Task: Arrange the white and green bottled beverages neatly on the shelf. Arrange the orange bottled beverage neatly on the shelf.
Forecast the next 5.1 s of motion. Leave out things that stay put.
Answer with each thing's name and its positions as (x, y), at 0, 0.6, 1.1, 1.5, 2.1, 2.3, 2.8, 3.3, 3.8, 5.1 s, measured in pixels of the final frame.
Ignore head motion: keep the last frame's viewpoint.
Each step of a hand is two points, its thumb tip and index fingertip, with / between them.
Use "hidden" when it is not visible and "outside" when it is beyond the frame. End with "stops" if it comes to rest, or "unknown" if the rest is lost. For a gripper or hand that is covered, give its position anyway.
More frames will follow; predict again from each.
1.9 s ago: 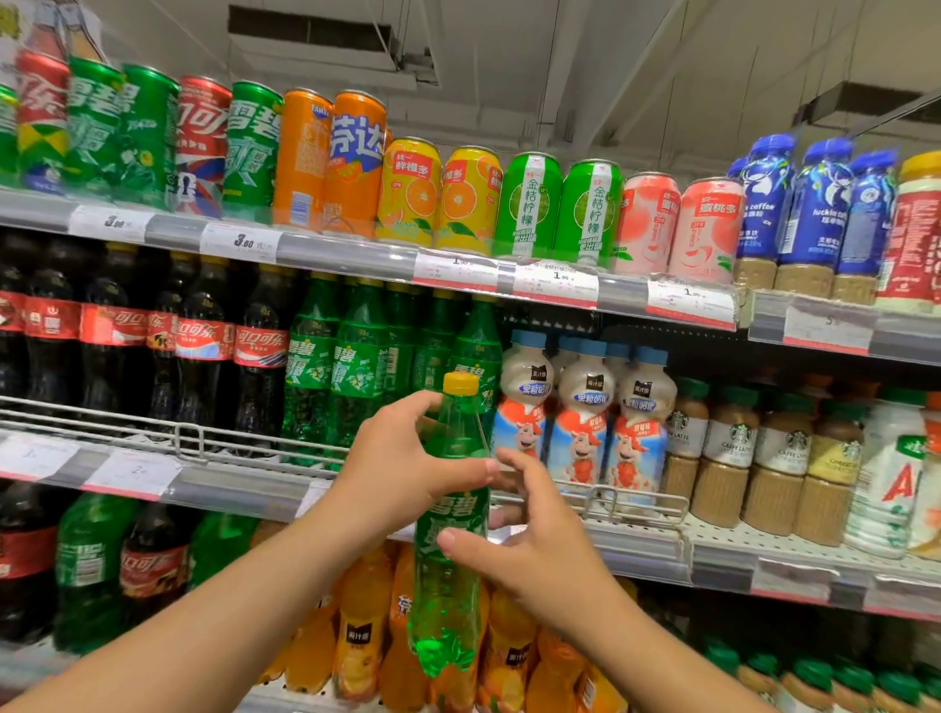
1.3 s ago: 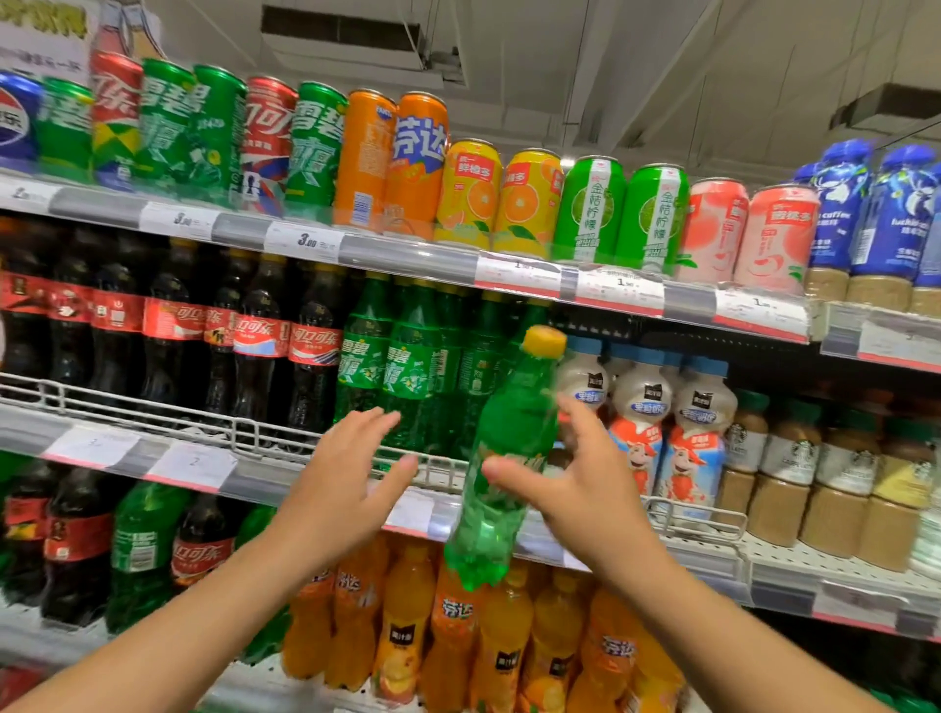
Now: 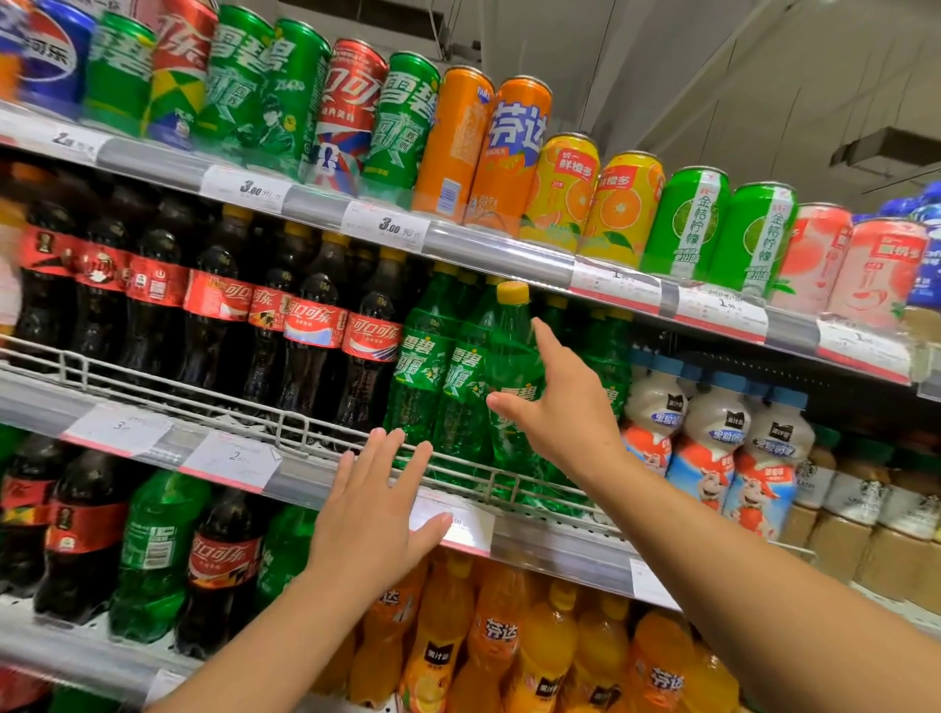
green Sprite bottle with yellow cap: (509, 394) (534, 400) (530, 399) (528, 399) (531, 388) stops
Minute Maid orange juice bottle: (437, 639) (437, 639) (437, 639) (437, 639) (437, 639) (437, 639) (437, 639) (443, 636) (443, 650) outside
left hand: (451, 506)/(425, 431) (451, 509)/(424, 433) (449, 511)/(425, 434) (448, 511)/(424, 436) (444, 514)/(420, 447) (429, 518)/(427, 481) (462, 693)/(453, 614) (458, 609)/(446, 616) (483, 621)/(458, 606) outside
right hand: (486, 393)/(537, 310) (515, 378)/(573, 327) (509, 388)/(566, 341) (514, 389)/(573, 326) (600, 588)/(600, 533) (621, 609)/(608, 548) (629, 626)/(611, 544) (634, 633)/(612, 537) (632, 633)/(610, 541) outside

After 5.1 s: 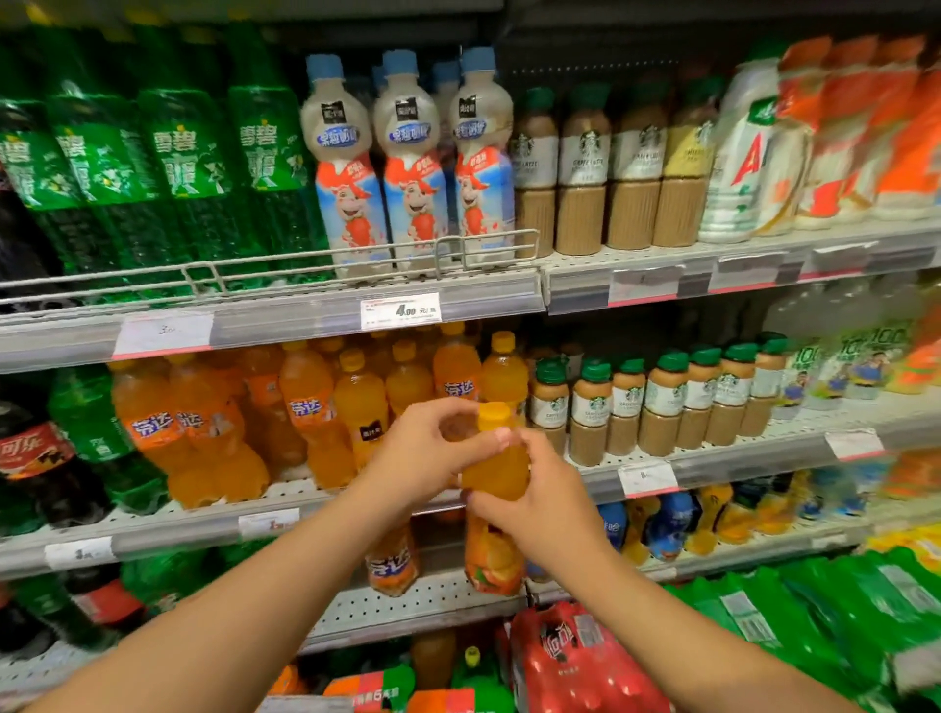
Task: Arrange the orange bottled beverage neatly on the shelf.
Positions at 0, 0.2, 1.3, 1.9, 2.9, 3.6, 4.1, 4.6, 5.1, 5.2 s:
Minute Maid orange juice bottle: (496, 497) (543, 482) (557, 491) (468, 408) (466, 408) (469, 406) stops
orange Fanta bottle: (457, 379) (466, 395) (463, 410) (296, 487) (215, 512) (230, 518) (265, 523) (221, 556) (141, 457) (152, 444)
left hand: (514, 426)/(504, 411) (476, 368)/(440, 339) (475, 383)/(455, 373) (318, 439)/(297, 415) (248, 471)/(221, 456) (259, 474)/(234, 458) (294, 477)/(272, 456) (242, 486)/(223, 466) (27, 400)/outside (36, 402)/(4, 322)
right hand: (465, 493)/(491, 432) (517, 476)/(549, 421) (543, 494)/(563, 421) (430, 405)/(468, 348) (425, 409)/(478, 361) (441, 410)/(479, 351) (408, 436)/(417, 380) (197, 555)/(218, 461) (116, 462)/(168, 386) (129, 449)/(180, 378)

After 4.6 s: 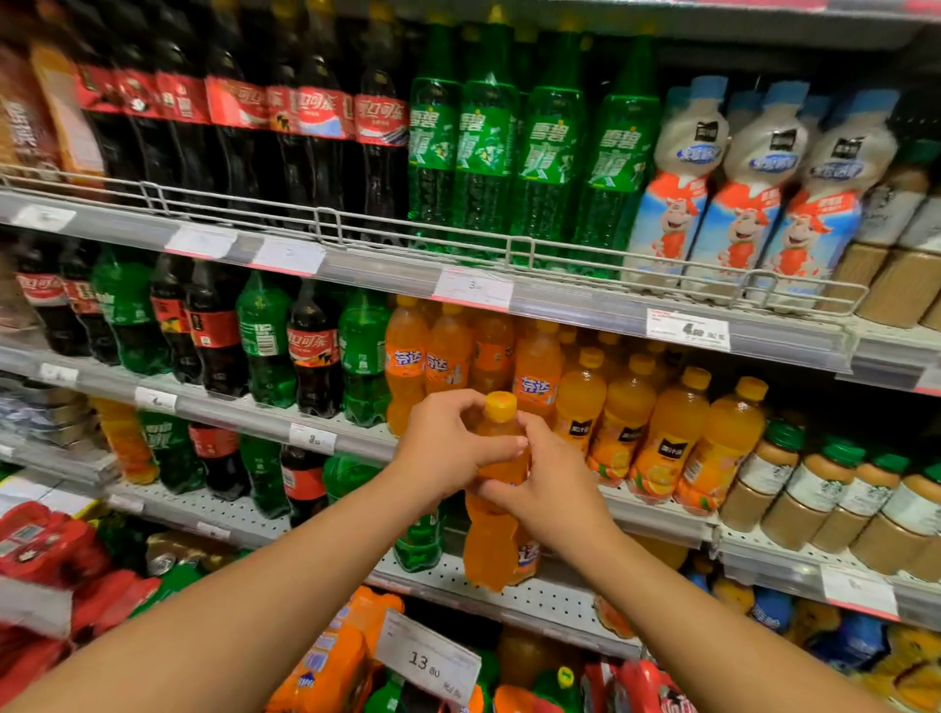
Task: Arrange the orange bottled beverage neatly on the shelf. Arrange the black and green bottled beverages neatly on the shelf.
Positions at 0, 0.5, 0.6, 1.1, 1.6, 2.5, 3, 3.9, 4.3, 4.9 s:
orange Fanta bottle: (496, 492) (452, 388) (458, 380) (472, 383) (473, 384) (486, 390) (490, 378) stops
left hand: (526, 440)/(510, 416) (366, 312)/(367, 245) (366, 315)/(367, 247) (356, 318)/(370, 254) (352, 325)/(369, 258) (346, 326)/(369, 254) (290, 344)/(309, 268) (117, 296)/(118, 224) (113, 300)/(116, 222) (19, 277)/(36, 211)
right hand: (471, 483)/(495, 410) (425, 383)/(471, 334) (432, 375)/(478, 330) (452, 380)/(486, 350) (459, 372)/(495, 368) (486, 377)/(518, 377) (389, 359)/(382, 324) (292, 315)/(302, 254) (287, 312)/(299, 246) (224, 307)/(211, 240)

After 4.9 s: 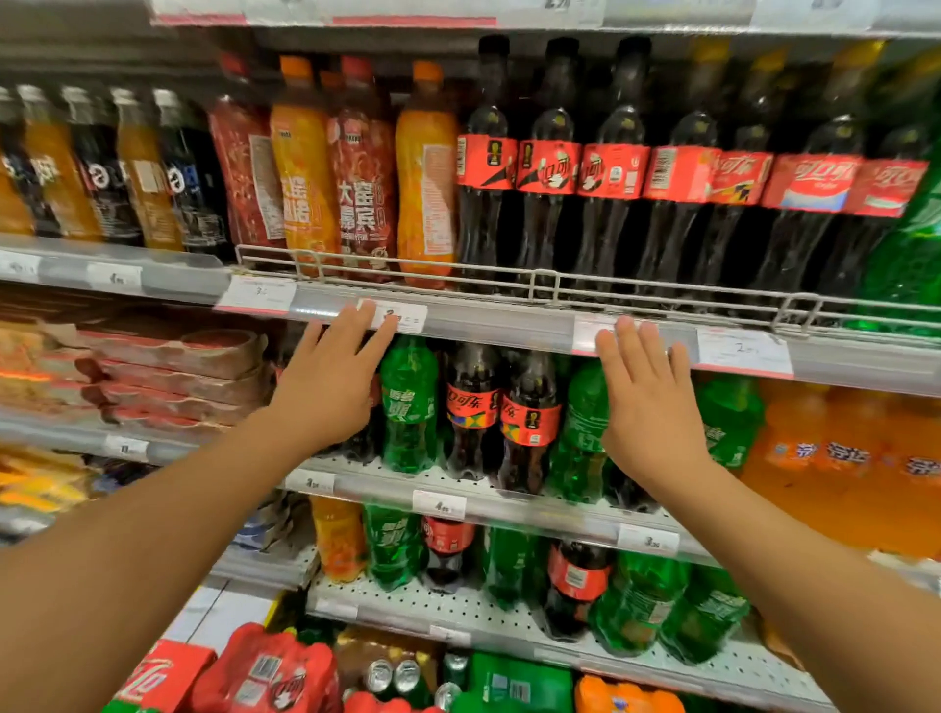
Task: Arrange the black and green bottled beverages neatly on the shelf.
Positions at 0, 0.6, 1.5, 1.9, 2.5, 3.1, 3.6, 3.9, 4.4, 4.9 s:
Coca-Cola bottle with yellow cap: (628, 485) (628, 485) (649, 441) (652, 446) (667, 461) (453, 501) (322, 499) (291, 494) (318, 498) (352, 521)
green Sprite bottle with yellow cap: (410, 403) (410, 403) (410, 403) (410, 403) (410, 403) (410, 403) (410, 403) (401, 402) (382, 414) (415, 437)
left hand: (360, 389)/(388, 309) (385, 457)/(400, 383) (436, 436)/(428, 374) (431, 445)/(425, 381) (487, 472)/(489, 416) (449, 528)/(441, 432) (302, 499)/(285, 426) (261, 492)/(251, 420) (290, 500)/(275, 424) (325, 533)/(316, 439)
right hand: (629, 411)/(609, 331) (620, 408)/(610, 329) (657, 395)/(684, 418) (653, 382)/(685, 389) (663, 419)/(689, 432) (403, 434)/(430, 440) (360, 397)/(386, 377) (367, 343)/(409, 360) (355, 370)/(382, 375) (411, 407)/(423, 400)

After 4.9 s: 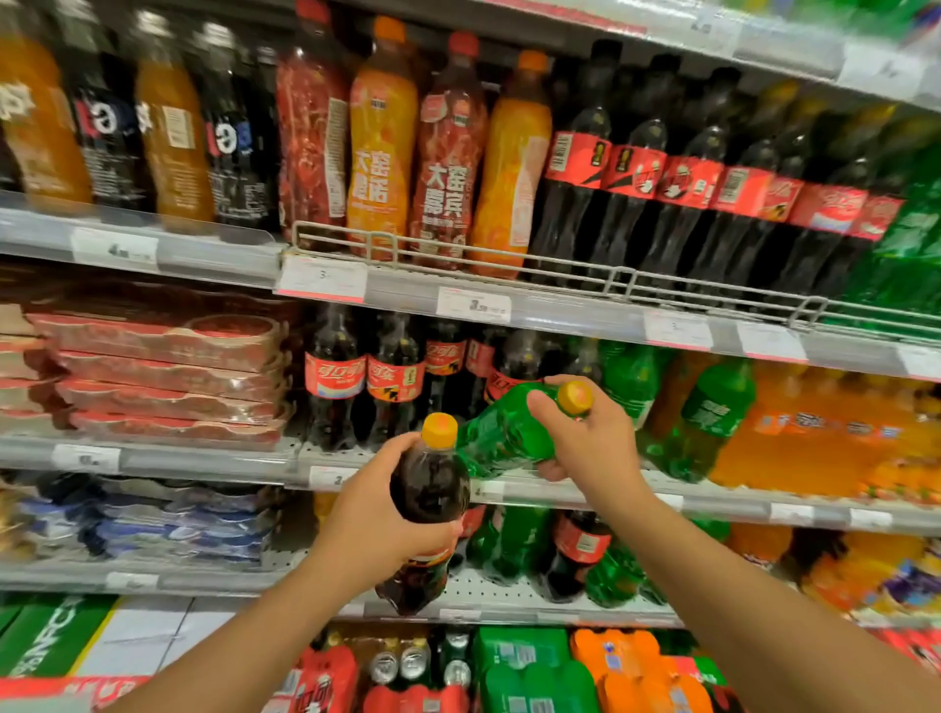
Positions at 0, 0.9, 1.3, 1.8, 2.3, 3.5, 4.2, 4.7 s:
Coca-Cola bottle with yellow cap: (425, 515) (734, 554) (719, 545) (649, 538) (634, 527) (606, 539) (475, 390) (463, 394)
green Sprite bottle with yellow cap: (518, 426) (809, 475) (753, 427) (688, 421) (667, 419) (671, 412) stops
left hand: (468, 527)/(438, 434) (794, 573)/(751, 482) (779, 558)/(725, 473) (707, 549)/(650, 466) (688, 537)/(639, 462) (636, 568)/(581, 462) (372, 356)/(397, 274) (365, 367)/(396, 279)
right hand: (528, 397)/(539, 390) (861, 443)/(844, 442) (791, 390)/(782, 398) (703, 370)/(718, 396) (671, 351)/(689, 375) (628, 486)/(607, 486) (491, 342)/(501, 382) (472, 348)/(494, 384)

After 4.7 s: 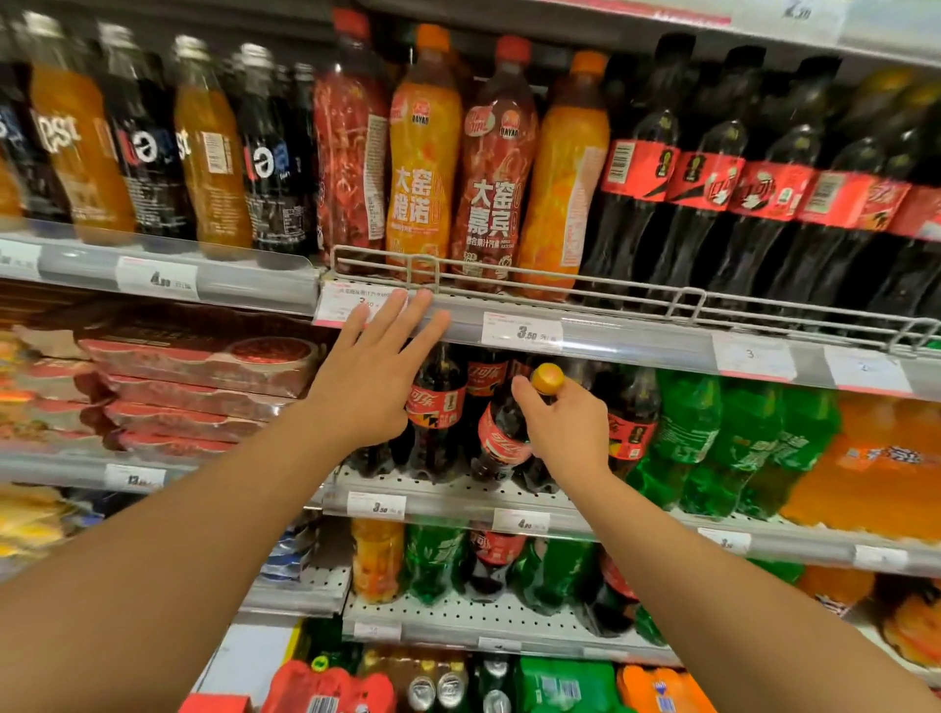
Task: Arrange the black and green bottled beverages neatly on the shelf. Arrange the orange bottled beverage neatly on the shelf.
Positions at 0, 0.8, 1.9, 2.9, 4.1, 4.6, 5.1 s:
orange Dayao soda bottle with orange cap: (565, 179) (565, 179) (565, 179) (563, 194) (568, 192) (598, 145) (496, 251)
left hand: (407, 397)/(440, 305) (404, 400)/(434, 309) (408, 414)/(429, 322) (405, 367)/(451, 307) (403, 370)/(449, 307) (400, 375)/(448, 305) (522, 246)/(494, 178)
right hand: (520, 377)/(545, 418) (481, 352)/(507, 366) (583, 333)/(571, 295) (579, 99)/(623, 56) (538, 132)/(593, 93) (598, 105)/(623, 4) (500, 190)/(498, 114)

